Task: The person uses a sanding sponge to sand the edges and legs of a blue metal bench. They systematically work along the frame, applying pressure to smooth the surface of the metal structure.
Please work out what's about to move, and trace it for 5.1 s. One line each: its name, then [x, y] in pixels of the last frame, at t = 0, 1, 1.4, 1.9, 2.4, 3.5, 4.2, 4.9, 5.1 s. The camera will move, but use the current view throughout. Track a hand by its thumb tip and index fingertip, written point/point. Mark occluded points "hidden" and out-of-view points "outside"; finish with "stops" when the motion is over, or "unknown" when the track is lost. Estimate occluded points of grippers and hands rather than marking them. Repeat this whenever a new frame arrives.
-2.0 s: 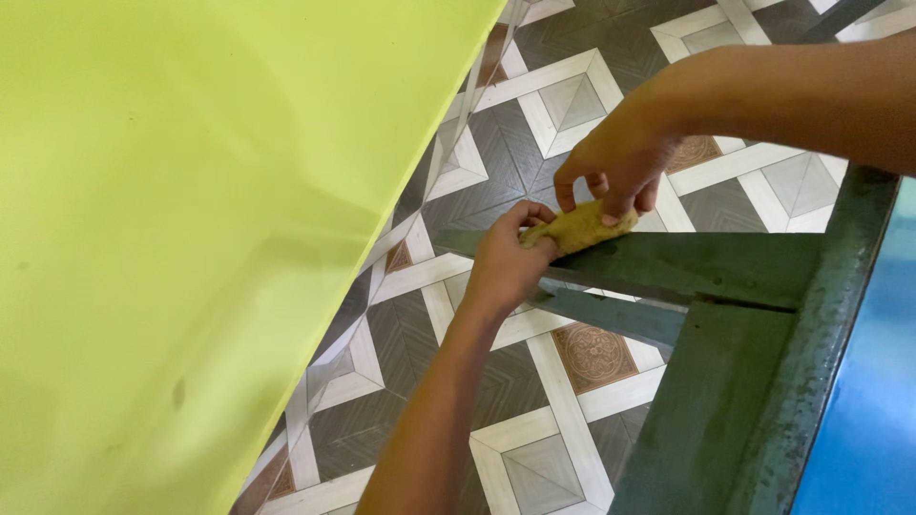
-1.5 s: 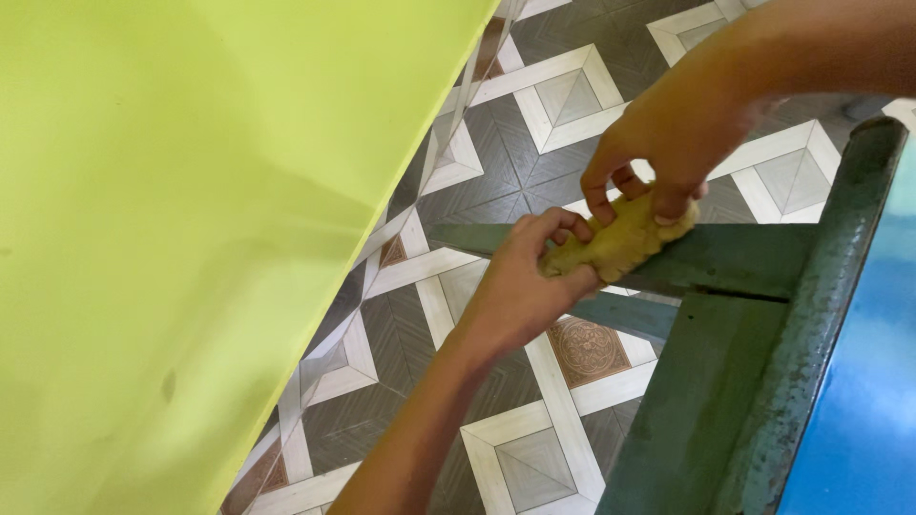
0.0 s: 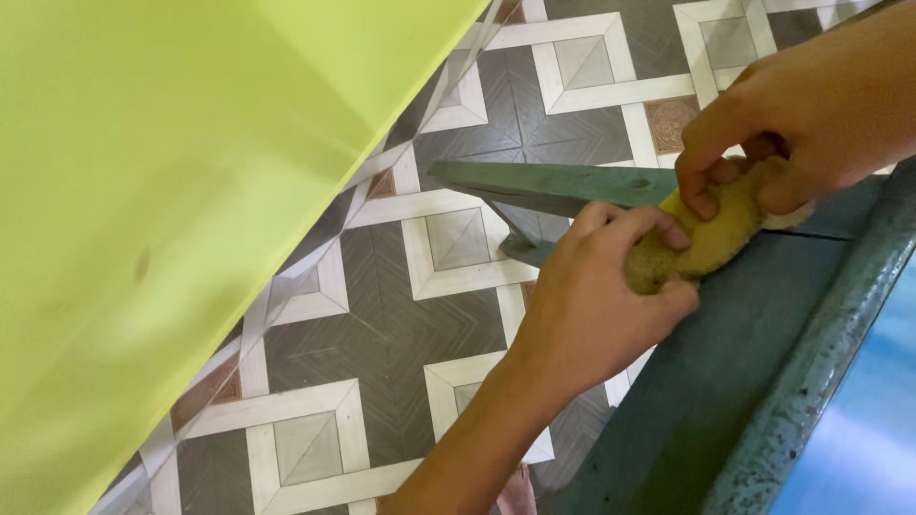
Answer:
yellow sponge: [713, 229] [592, 450] outside outside outside outside outside outside outside
left hand: [686, 296]/[676, 245] outside/[472, 469] outside outside outside outside outside outside outside
right hand: [773, 199]/[723, 208] [707, 379]/[645, 372] outside outside outside outside outside outside outside

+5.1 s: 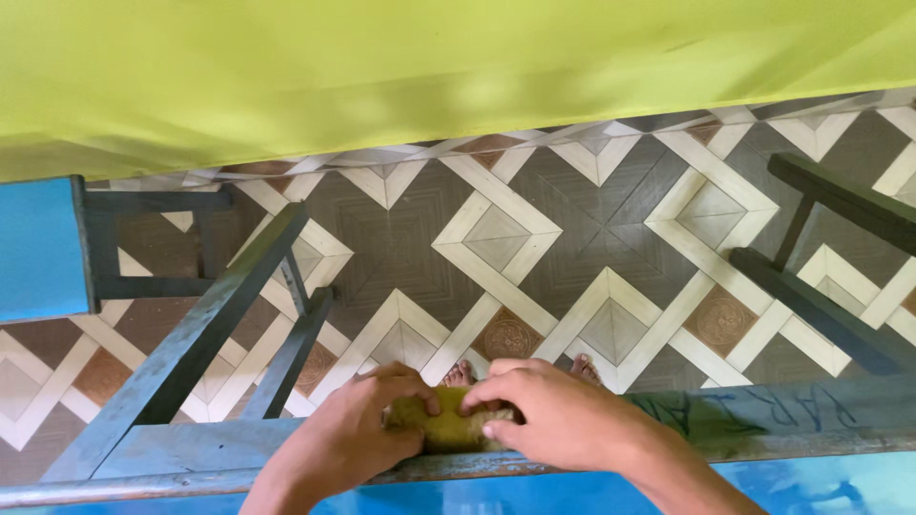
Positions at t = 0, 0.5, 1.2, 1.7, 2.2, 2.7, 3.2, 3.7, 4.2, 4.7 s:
yellow sponge: [451, 422] [486, 418] [320, 440] [243, 453] [214, 457] [120, 446] [139, 388] [129, 423] [179, 385] [147, 398]
left hand: [411, 441]/[432, 407] [449, 437]/[459, 411] [278, 458]/[300, 432] [201, 461]/[225, 438] [171, 466]/[195, 454] [84, 458]/[116, 435] [113, 389]/[131, 370] [128, 440]/[130, 411] [155, 395]/[181, 361] [114, 432]/[140, 392]
right hand: [485, 430]/[467, 406] [508, 424]/[501, 405] [351, 450]/[345, 427] [272, 466]/[268, 450] [242, 470]/[237, 452] [129, 454]/[128, 436] [171, 378]/[163, 371] [152, 444]/[155, 417] [209, 394]/[199, 364] [185, 419]/[185, 395]

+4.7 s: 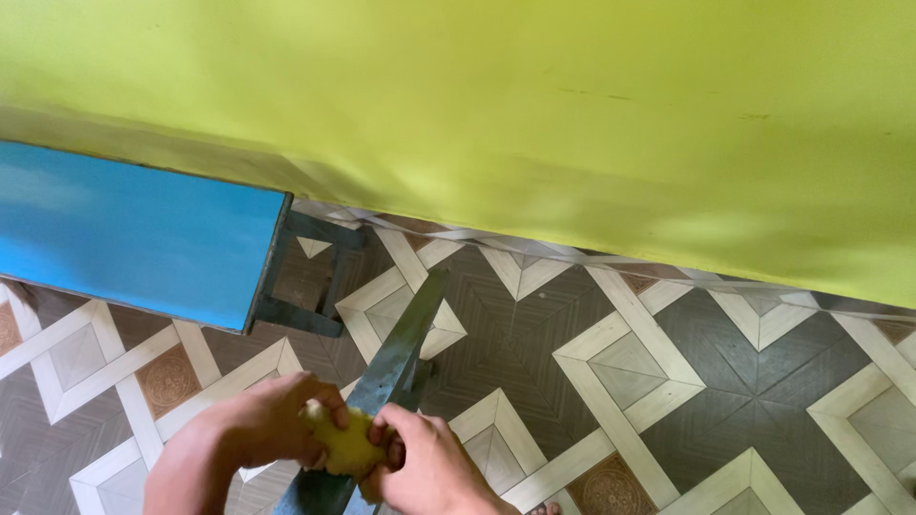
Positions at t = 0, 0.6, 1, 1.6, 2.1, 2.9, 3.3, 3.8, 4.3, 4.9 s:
yellow sponge: [345, 441] [404, 404] [407, 388] [391, 398] [410, 371] [409, 411] [400, 372] [411, 371] [389, 397] [389, 427]
left hand: [310, 470]/[337, 429] [374, 410]/[390, 384] [393, 386]/[394, 362] [367, 425]/[370, 387] [396, 387]/[400, 360] [382, 441]/[402, 405] [384, 377]/[392, 354] [385, 382]/[397, 360] [359, 415]/[375, 376] [381, 427]/[396, 391]
right hand: [378, 482]/[378, 450] [434, 416]/[426, 396] [439, 390]/[426, 374] [423, 398]/[408, 381] [436, 366]/[420, 351] [432, 427]/[420, 404] [424, 394]/[416, 364] [431, 380]/[417, 357] [393, 423]/[395, 380] [412, 440]/[405, 413]

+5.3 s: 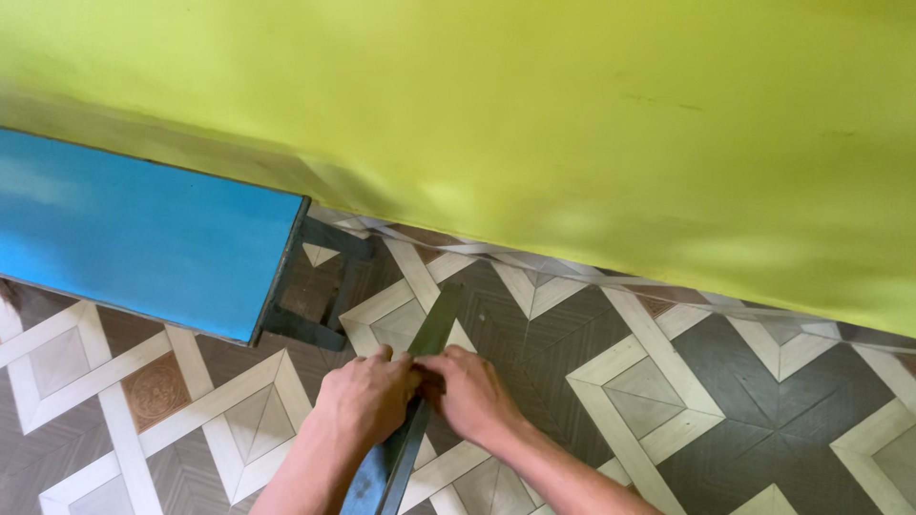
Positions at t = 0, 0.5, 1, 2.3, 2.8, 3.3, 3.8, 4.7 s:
yellow sponge: [417, 376] [412, 381] [394, 507] outside outside outside [769, 476] [812, 345]
tall blue-topped bench: [384, 475] [384, 475] [384, 475] [384, 475] outside outside outside outside
left hand: [408, 385]/[404, 372] [403, 400]/[398, 370] [358, 498]/[362, 482] outside outside [690, 489]/outside [684, 301]/[651, 341] [711, 284]/[677, 282]
right hand: [428, 386]/[415, 361] [418, 394]/[411, 371] outside/[397, 500] outside outside outside outside/[790, 490] [825, 387]/[846, 324]

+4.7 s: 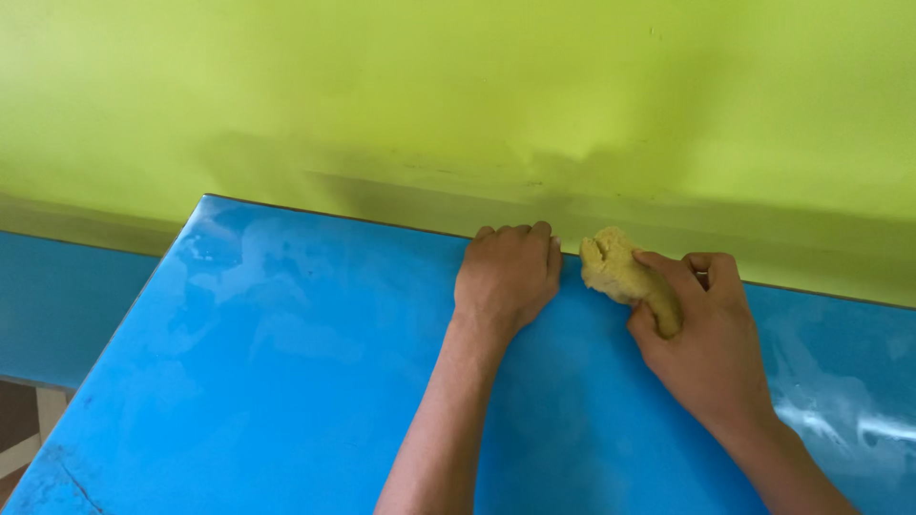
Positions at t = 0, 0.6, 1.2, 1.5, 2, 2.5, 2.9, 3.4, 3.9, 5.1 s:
yellow sponge: [627, 276] [608, 313] [667, 245] [595, 277] [576, 267] [516, 249] [499, 290] [546, 218] [552, 228] [188, 487]
left hand: [556, 242]/[539, 251] [549, 237]/[540, 241] [556, 215]/[547, 218] [540, 255]/[560, 221] [550, 293]/[562, 224] [490, 276]/[488, 224] [474, 330]/[485, 259] [516, 239]/[523, 188] [518, 231]/[517, 188] [218, 509]/[158, 489]
right hand: [642, 309]/[643, 255] [625, 352]/[614, 286] [675, 275]/[689, 221] [612, 311]/[611, 250] [581, 287]/[578, 232] [515, 271]/[513, 224] [501, 325]/[495, 278] [542, 239]/[537, 197] [531, 248]/[527, 211] outside/[171, 505]

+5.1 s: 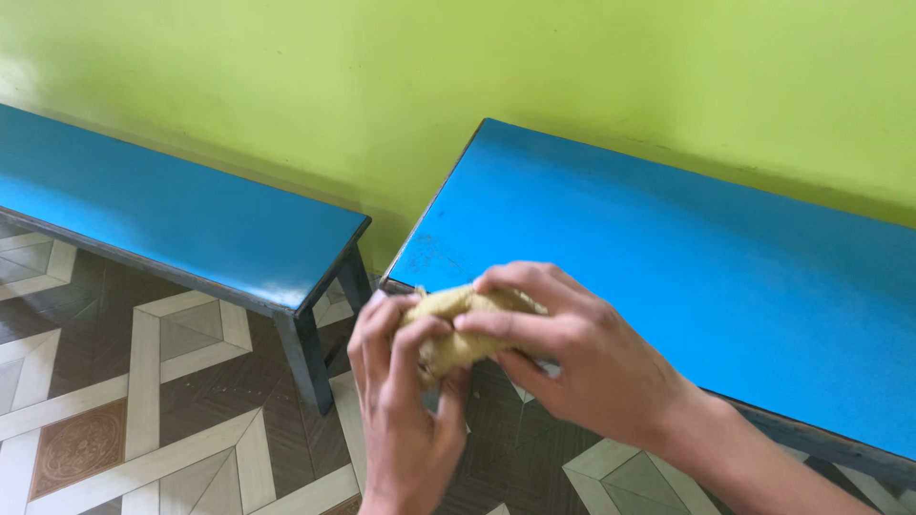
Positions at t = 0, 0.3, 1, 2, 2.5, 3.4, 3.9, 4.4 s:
yellow sponge: [461, 323] [447, 353] [632, 380] [444, 322] [449, 322] [425, 325] [608, 358] [596, 351]
left hand: [457, 361]/[436, 321] [450, 393]/[429, 343] [588, 413]/[600, 378] [449, 352]/[436, 320] [452, 354]/[442, 320] [438, 360]/[425, 328] [566, 372]/[590, 351] [595, 381]/[597, 346]
right hand: [495, 357]/[468, 323] [498, 367]/[452, 359] [673, 415]/[632, 380] [502, 354]/[463, 327] [510, 360]/[463, 331] [481, 372]/[441, 339] [667, 410]/[613, 360] [657, 401]/[617, 363]

